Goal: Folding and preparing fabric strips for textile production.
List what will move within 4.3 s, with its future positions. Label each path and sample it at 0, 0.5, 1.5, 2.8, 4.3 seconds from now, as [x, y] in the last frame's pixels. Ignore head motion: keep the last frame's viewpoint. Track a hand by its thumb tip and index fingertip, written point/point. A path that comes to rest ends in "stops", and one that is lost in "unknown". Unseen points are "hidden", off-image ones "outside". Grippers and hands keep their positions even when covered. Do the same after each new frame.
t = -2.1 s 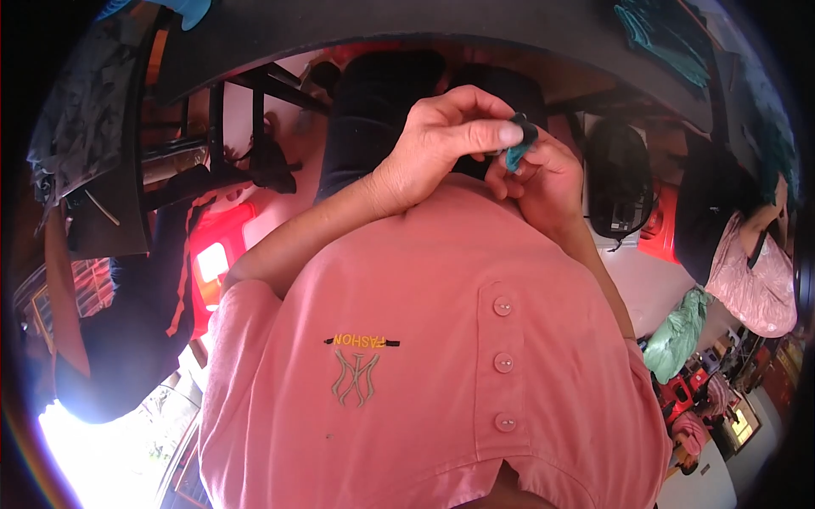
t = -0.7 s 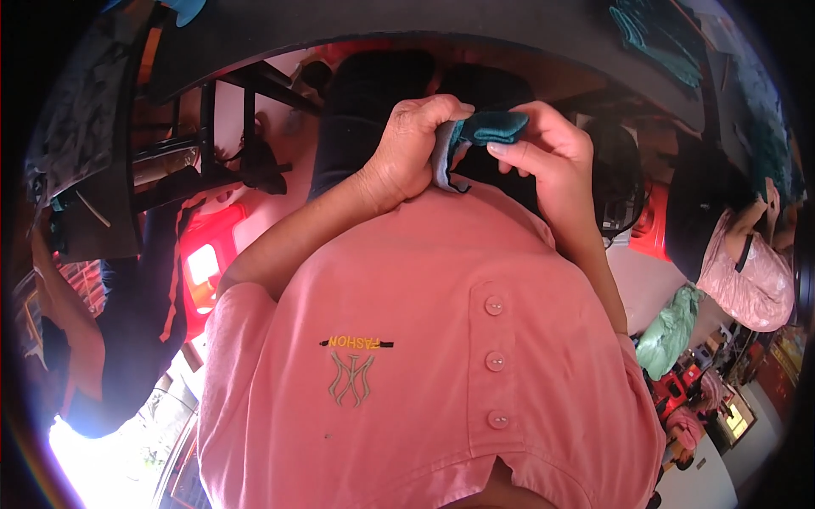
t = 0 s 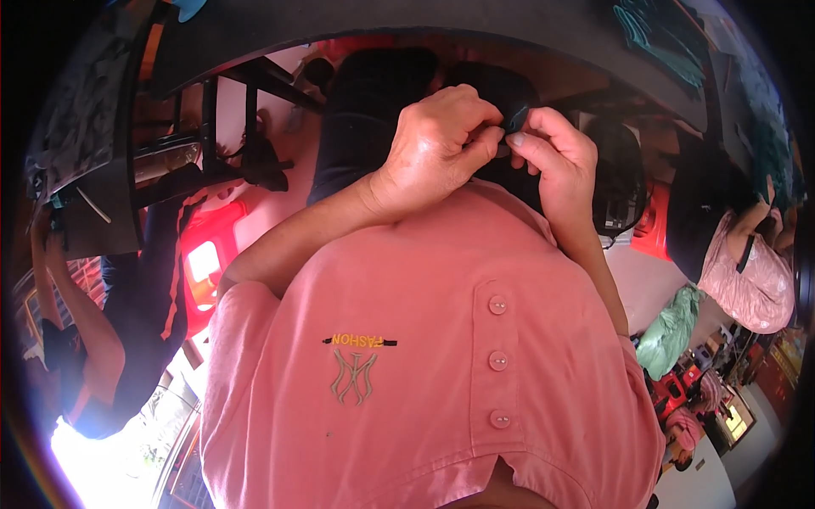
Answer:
teal velvet fabric strip with grey backing: [512, 123] [497, 137] [498, 127] [506, 118] [533, 124]
left hand: [490, 131]/[494, 125] [476, 128]/[480, 135] [484, 132]/[484, 132] [485, 117]/[484, 98] [506, 138]/[518, 120]
right hand: [515, 138]/[511, 130] [517, 141]/[514, 142] [507, 138]/[504, 137] [510, 147]/[512, 146] [558, 112]/[565, 95]

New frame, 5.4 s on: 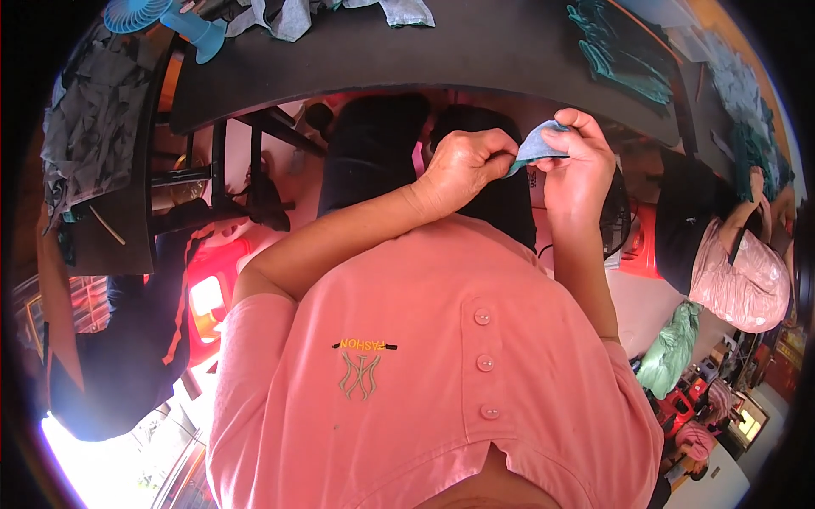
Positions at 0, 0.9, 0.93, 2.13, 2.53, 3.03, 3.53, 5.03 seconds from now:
teal velvet fabric strip with grey backing: [535, 148] [520, 140] [520, 135] [544, 142] [540, 134] [518, 123] [557, 128] [517, 132]
left hand: [504, 166]/[508, 160] [501, 157]/[502, 155] [499, 157]/[500, 154] [526, 151]/[528, 145] [523, 152]/[522, 144] [499, 145]/[503, 139] [532, 130]/[547, 129] [489, 149]/[513, 141]
right hand: [551, 132]/[558, 116] [522, 152]/[526, 155] [521, 149]/[524, 154] [561, 137]/[560, 150] [549, 137]/[550, 142] [512, 150]/[512, 155] [535, 147]/[527, 141] [512, 154]/[519, 153]

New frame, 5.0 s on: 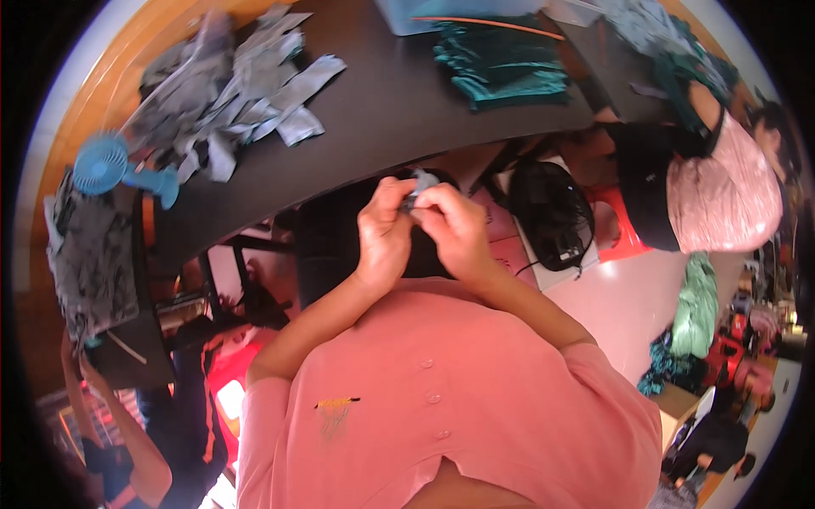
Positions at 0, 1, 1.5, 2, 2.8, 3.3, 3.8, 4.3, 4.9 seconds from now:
teal velvet fabric strip with grey backing: [418, 191] [403, 206] [407, 212] [401, 225] [398, 233] [396, 225] [393, 231] [392, 242] [398, 239]
left hand: [403, 214]/[417, 200] [392, 206]/[403, 193] [400, 222]/[408, 208] [398, 226]/[412, 215] [391, 238]/[401, 225] [392, 233]/[404, 216] [393, 236]/[405, 222] [387, 246]/[400, 232] [392, 240]/[401, 227]
right hand: [419, 213]/[424, 209] [414, 215]/[416, 215] [418, 227]/[422, 224] [413, 243]/[418, 236] [411, 256]/[412, 247] [416, 254]/[411, 223] [409, 244]/[406, 234] [416, 237]/[414, 230] [419, 233]/[413, 232]

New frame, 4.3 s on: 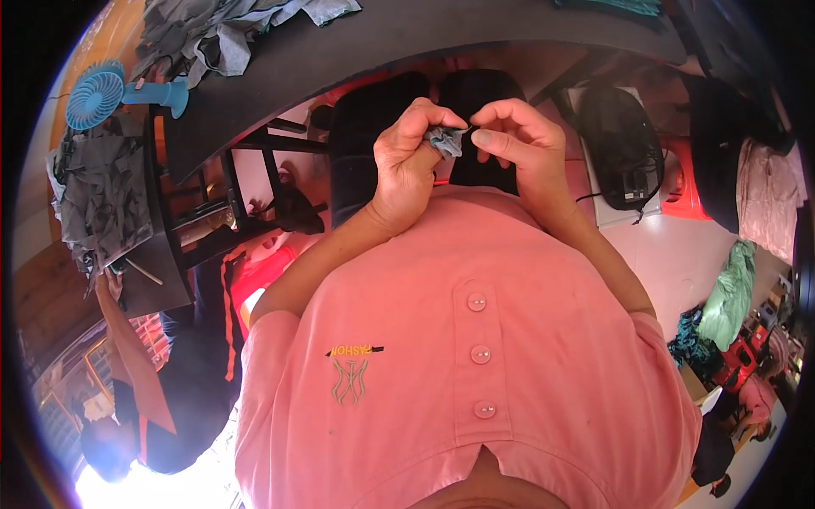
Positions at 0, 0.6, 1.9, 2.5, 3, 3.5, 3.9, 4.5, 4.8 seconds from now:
teal velvet fabric strip with grey backing: [446, 140] [454, 138] [443, 125] [442, 110] [464, 116] [471, 130] [457, 147] [407, 110] [416, 117]
left hand: [440, 145]/[457, 129] [446, 139]/[459, 124] [438, 121]/[448, 107] [443, 111]/[444, 101] [470, 125]/[463, 121] [467, 133]/[466, 142] [463, 155]/[473, 193] [378, 115]/[454, 191] [386, 115]/[468, 149]
right hand: [477, 138]/[475, 130] [481, 133]/[473, 131] [451, 141]/[435, 113] [458, 113]/[450, 98] [477, 115]/[467, 100] [450, 99]/[460, 102] [384, 119]/[395, 122] [531, 388]/[462, 395] [456, 105]/[448, 93]

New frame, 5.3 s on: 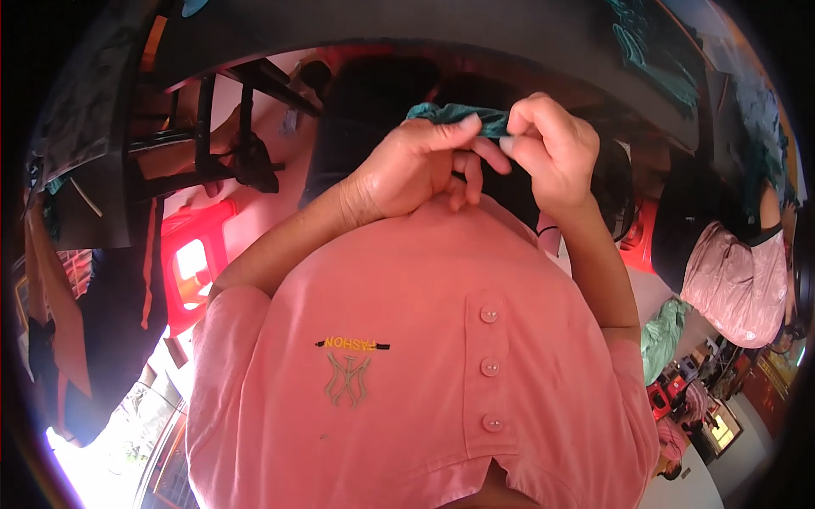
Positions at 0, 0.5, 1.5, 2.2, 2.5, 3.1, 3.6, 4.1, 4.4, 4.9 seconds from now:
teal velvet fabric strip with grey backing: [461, 118] [461, 129] [467, 133] [523, 193] [498, 130] [492, 134] [471, 134] [469, 134] [467, 133] [476, 138]
left hand: [466, 103]/[498, 145] [459, 121]/[469, 145] [489, 164]/[486, 167] [520, 195]/[519, 209] [481, 107]/[521, 146] [504, 159]/[511, 169] [494, 157]/[487, 166] [491, 153]/[479, 167] [490, 152]/[477, 168] [488, 136]/[483, 159]
right hand: [511, 144]/[520, 137] [518, 143]/[517, 128] [512, 155]/[509, 149] [523, 155]/[517, 149] [546, 153]/[549, 138] [526, 163]/[541, 152] [507, 179]/[516, 172] [508, 172]/[519, 165] [504, 169]/[513, 161] [529, 181]/[534, 174]

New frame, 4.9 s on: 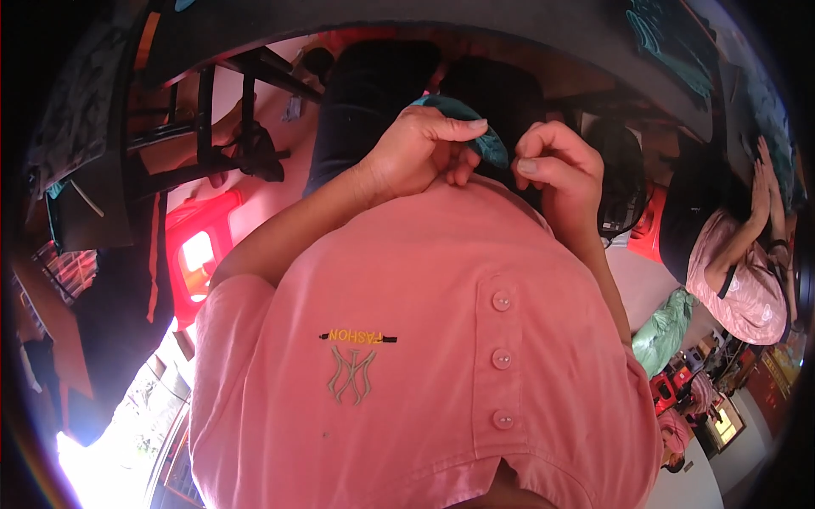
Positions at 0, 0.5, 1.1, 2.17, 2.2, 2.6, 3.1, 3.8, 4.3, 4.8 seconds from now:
teal velvet fabric strip with grey backing: [471, 125] [496, 142] [496, 129] [567, 161] [570, 164] [586, 166] [647, 124] [533, 32] [514, 25] [505, 26]
left hand: [483, 122]/[479, 145] [495, 199]/[484, 191] [508, 211]/[480, 198] [545, 157]/[538, 162] [555, 157]/[537, 166] [533, 165]/[552, 131] [474, 85]/[529, 40] [433, 12]/outside [416, 49]/[463, 26] [404, 48]/[444, 17]
right hand: [526, 169]/[532, 161] [560, 160]/[573, 154] [505, 103]/[484, 92] [631, 145]/[658, 140] [625, 147]/[652, 139] [659, 156]/[681, 148] [669, 111]/[691, 103] [610, 47]/[620, 38] [560, 84]/[583, 45] [559, 73]/[585, 45]

